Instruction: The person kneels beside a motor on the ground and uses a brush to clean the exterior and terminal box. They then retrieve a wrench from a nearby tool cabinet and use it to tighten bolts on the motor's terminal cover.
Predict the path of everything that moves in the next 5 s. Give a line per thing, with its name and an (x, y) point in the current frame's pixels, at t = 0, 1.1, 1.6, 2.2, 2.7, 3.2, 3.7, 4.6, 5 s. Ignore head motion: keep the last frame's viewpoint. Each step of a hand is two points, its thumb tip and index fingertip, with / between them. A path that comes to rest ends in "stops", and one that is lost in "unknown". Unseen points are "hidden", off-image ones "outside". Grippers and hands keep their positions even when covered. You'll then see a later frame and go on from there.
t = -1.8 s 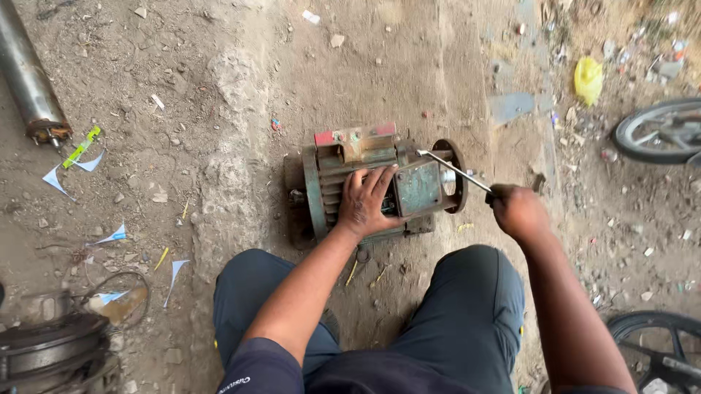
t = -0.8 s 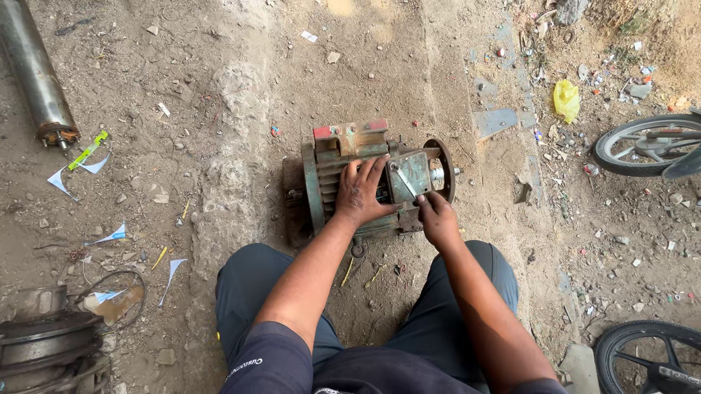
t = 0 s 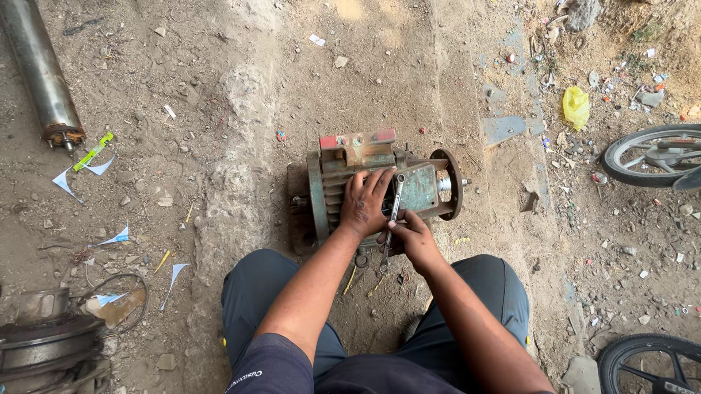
steel ring wrench: (392, 222) (395, 246) (407, 236) (384, 222) (418, 215) (378, 162) (419, 222) (430, 200) (424, 155)
left hand: (396, 213)/(392, 167) (405, 227)/(390, 171) (401, 215)/(392, 169) (388, 201)/(391, 167) (403, 222)/(392, 171) (402, 226)/(388, 175) (407, 224)/(391, 171) (404, 227)/(390, 171) (400, 228)/(388, 171)
right hand: (391, 222)/(388, 220) (400, 240)/(396, 235) (405, 213)/(398, 217) (392, 199)/(387, 203) (409, 201)/(408, 211) (381, 171)/(371, 160) (415, 202)/(412, 209) (417, 196)/(410, 198) (420, 170)/(417, 172)

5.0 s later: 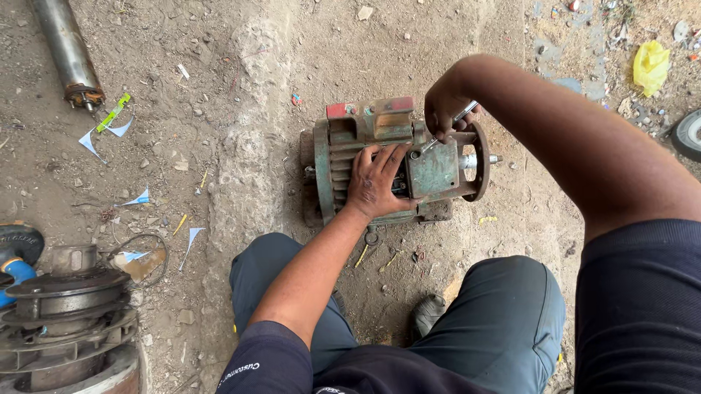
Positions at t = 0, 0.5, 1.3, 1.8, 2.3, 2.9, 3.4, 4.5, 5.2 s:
steel ring wrench: (450, 124) (443, 121) (389, 182) (463, 181) (420, 108) (410, 206) (461, 170) (428, 202) hidden
left hand: (416, 206)/(407, 142) (417, 206)/(407, 144) (419, 206)/(408, 143) (417, 210)/(409, 144) (417, 207)/(407, 147) (416, 209)/(409, 146) (417, 207)/(408, 142) (421, 202)/(407, 141) (436, 140)/(439, 119)
right hand: (444, 142)/(441, 144) (466, 116)/(470, 102) (353, 219)/(350, 206) (487, 202)/(489, 187) (429, 57)/(422, 49) (407, 276)/(392, 258) (484, 180)/(486, 167) (405, 249)/(407, 230) (436, 208)/(453, 192)

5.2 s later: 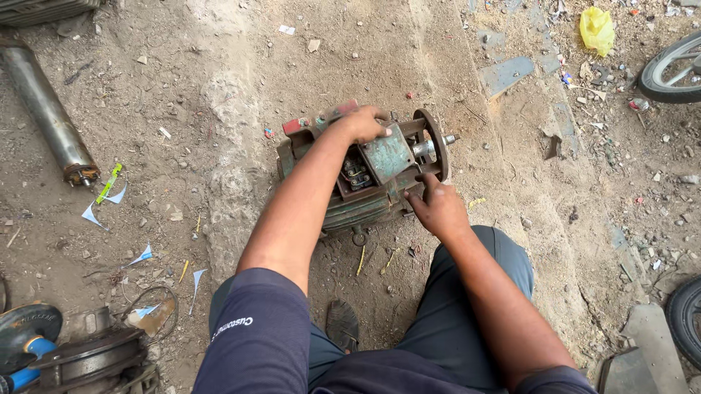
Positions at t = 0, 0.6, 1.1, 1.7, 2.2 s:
square green terminal cover: (387, 153) (378, 131) (371, 129) (363, 135) (361, 128)
left hand: (393, 134)/(393, 116) (370, 119)/(361, 96) (353, 126)/(351, 104) (351, 126)/(347, 111) (342, 121)/(340, 110)
right hand: (406, 194)/(420, 177) (389, 161)/(407, 148) (384, 136)/(386, 136) (387, 134)/(388, 143) (387, 125)/(386, 137)

